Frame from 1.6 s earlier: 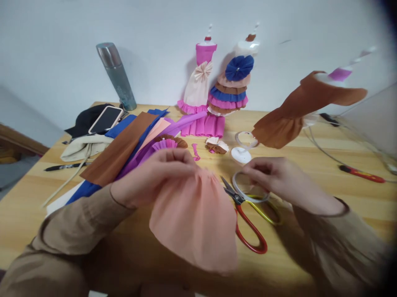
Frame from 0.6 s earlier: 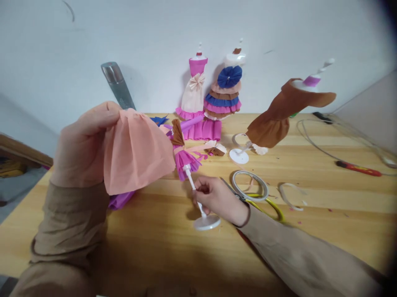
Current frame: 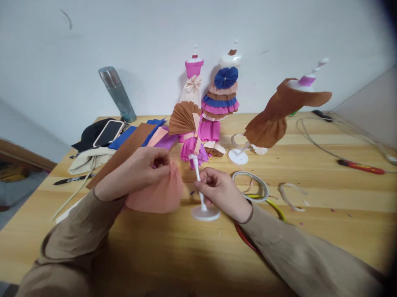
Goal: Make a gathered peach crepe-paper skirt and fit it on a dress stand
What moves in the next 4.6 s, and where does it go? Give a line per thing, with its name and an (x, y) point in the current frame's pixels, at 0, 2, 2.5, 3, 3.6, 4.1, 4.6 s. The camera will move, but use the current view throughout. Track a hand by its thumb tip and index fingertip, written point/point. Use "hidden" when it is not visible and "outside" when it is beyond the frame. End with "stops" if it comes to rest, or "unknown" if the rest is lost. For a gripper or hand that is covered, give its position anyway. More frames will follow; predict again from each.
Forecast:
gathered peach crepe-paper skirt: (160, 191) (152, 138) (169, 212) (185, 213) (201, 214) (207, 221) (265, 226)
dress stand with magenta dress and brown fan: (192, 144) (215, 140) (214, 140) (208, 137) stops
left hand: (170, 167)/(165, 173) (171, 158)/(173, 169) (164, 194)/(160, 207) unknown
right hand: (192, 183)/(200, 184) (195, 172)/(200, 182) (215, 174)/(219, 184) (201, 211)/(189, 199) (204, 198)/(216, 205) (212, 203)/(224, 210) (245, 203)/(260, 212)

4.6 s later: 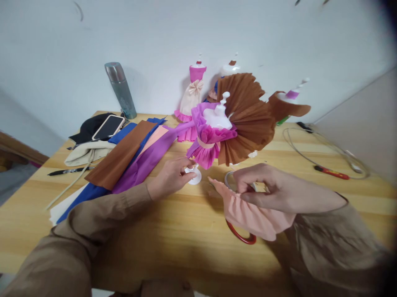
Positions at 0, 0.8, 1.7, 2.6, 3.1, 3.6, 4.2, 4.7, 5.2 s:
gathered peach crepe-paper skirt: (253, 214) (261, 217) (250, 220) (247, 211) (269, 208) (298, 215) (305, 232) (294, 245) (249, 250)
dress stand with magenta dress and brown fan: (209, 136) (201, 122) (179, 117) (184, 120) (187, 118) stops
dress stand with brown paper dress: (284, 107) (284, 107) (284, 107) (284, 107) (284, 107) (270, 118) (281, 111) (213, 177) (203, 180)
left hand: (193, 172)/(195, 171) (208, 169)/(198, 174) (185, 149)/(181, 153) (182, 156)/(181, 150) (192, 184)/(190, 190) (238, 156)/(240, 151) (244, 155)/(242, 157) (215, 226)/(205, 223) (197, 192)/(199, 213)
right hand: (238, 195)/(250, 202) (251, 197)/(265, 200) (244, 204)/(252, 205) (238, 195)/(241, 197) (263, 192)/(258, 198) (307, 201)/(288, 201) (315, 221)/(301, 226) (300, 228)/(278, 231) (252, 225)/(236, 227)

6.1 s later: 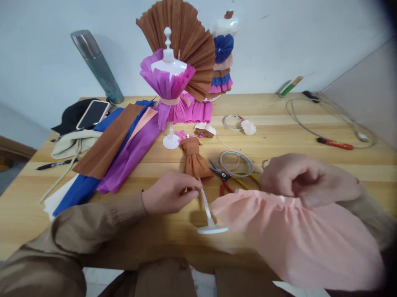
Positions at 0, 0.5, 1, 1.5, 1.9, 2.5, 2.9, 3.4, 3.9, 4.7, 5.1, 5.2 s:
gathered peach crepe-paper skirt: (298, 235) (312, 228) (290, 235) (270, 243) (271, 242) (284, 244) (260, 235) (240, 234) (222, 225) (236, 243) (226, 242) (226, 244)
dress stand with brown paper dress: (194, 161) (193, 161) (195, 167) (189, 167) (189, 167) (199, 168) (201, 165) stops
left hand: (198, 191)/(203, 192) (207, 197)/(209, 194) (196, 208)/(204, 201) (188, 204)/(194, 198) (197, 201)/(192, 201) (197, 208)/(191, 209) (186, 199)/(189, 204) (209, 216)/(206, 199) (215, 201)/(200, 204) (217, 204)/(195, 208) (209, 216)/(197, 214) (207, 220)/(198, 216)
right hand: (308, 209)/(298, 208) (321, 203)/(310, 204) (292, 216)/(267, 216) (262, 223)/(238, 220) (262, 221)/(237, 216) (289, 226)/(263, 225) (264, 218)/(244, 217) (214, 208)/(224, 209) (209, 201)/(214, 198) (218, 193)/(220, 194) (211, 199)/(212, 201) (210, 200)/(212, 202)

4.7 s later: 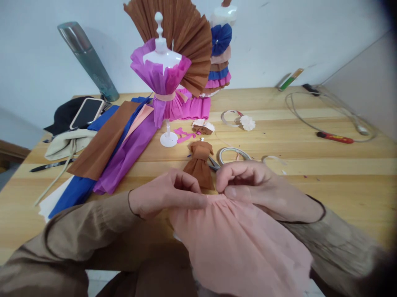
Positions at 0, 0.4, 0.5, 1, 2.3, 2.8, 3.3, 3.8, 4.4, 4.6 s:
gathered peach crepe-paper skirt: (236, 246) (226, 244) (226, 246) (221, 232) (194, 239) (199, 238) (200, 242) (199, 234) (203, 233) (196, 228)
left hand: (216, 205)/(193, 208) (207, 218)/(196, 215) (205, 222)/(196, 216) (197, 202)/(191, 198) (204, 199)/(194, 202) (202, 203)/(195, 209) (211, 204)/(191, 211) (201, 203)/(190, 204) (199, 201)/(190, 203) (199, 199)/(190, 201)
right hand: (217, 193)/(219, 194) (209, 199)/(211, 200) (209, 200)/(210, 202) (215, 189)/(217, 191) (215, 193)/(205, 191) (202, 198)/(201, 199) (202, 200)/(203, 204) (202, 197)/(203, 197) (211, 185)/(202, 192) (216, 200)/(207, 192)

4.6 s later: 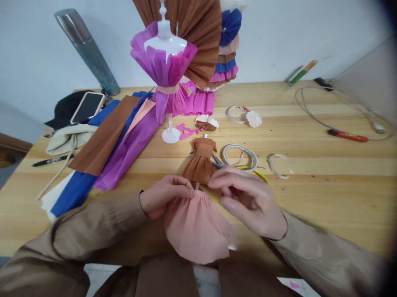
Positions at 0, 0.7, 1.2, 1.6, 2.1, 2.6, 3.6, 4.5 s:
gathered peach crepe-paper skirt: (197, 227) (190, 214) (197, 225) (197, 227) (191, 223) (204, 231) (198, 219) (209, 223)
left hand: (201, 197)/(192, 199) (197, 189)/(200, 194) (197, 191)/(197, 202) (205, 199)/(191, 200) (198, 200)/(186, 201) (195, 204)/(183, 201) (182, 198)/(179, 178) (176, 233)/(203, 216)
right hand: (219, 199)/(210, 191) (219, 213)/(203, 210) (234, 225)/(212, 207) (202, 191)/(203, 199) (204, 192)/(203, 200) (212, 188)/(196, 190) (215, 176)/(210, 175) (215, 178)/(207, 175)

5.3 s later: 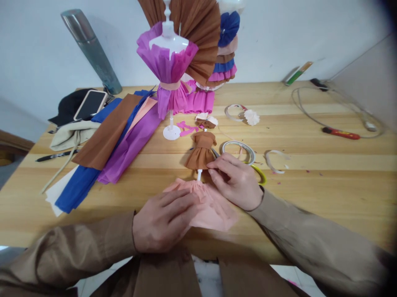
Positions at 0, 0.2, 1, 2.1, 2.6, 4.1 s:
gathered peach crepe-paper skirt: (208, 206) (206, 210) (204, 194) (217, 200) (215, 219) (209, 200)
left hand: (186, 221)/(204, 212) (183, 225)/(200, 216) (192, 184)/(190, 185) (213, 194)/(210, 190) (200, 216)/(202, 210) (200, 186)/(201, 186)
right hand: (213, 168)/(207, 169) (211, 169)/(206, 167) (209, 163)/(204, 165) (213, 158)/(210, 160) (211, 167)/(209, 160) (219, 158)/(215, 159)

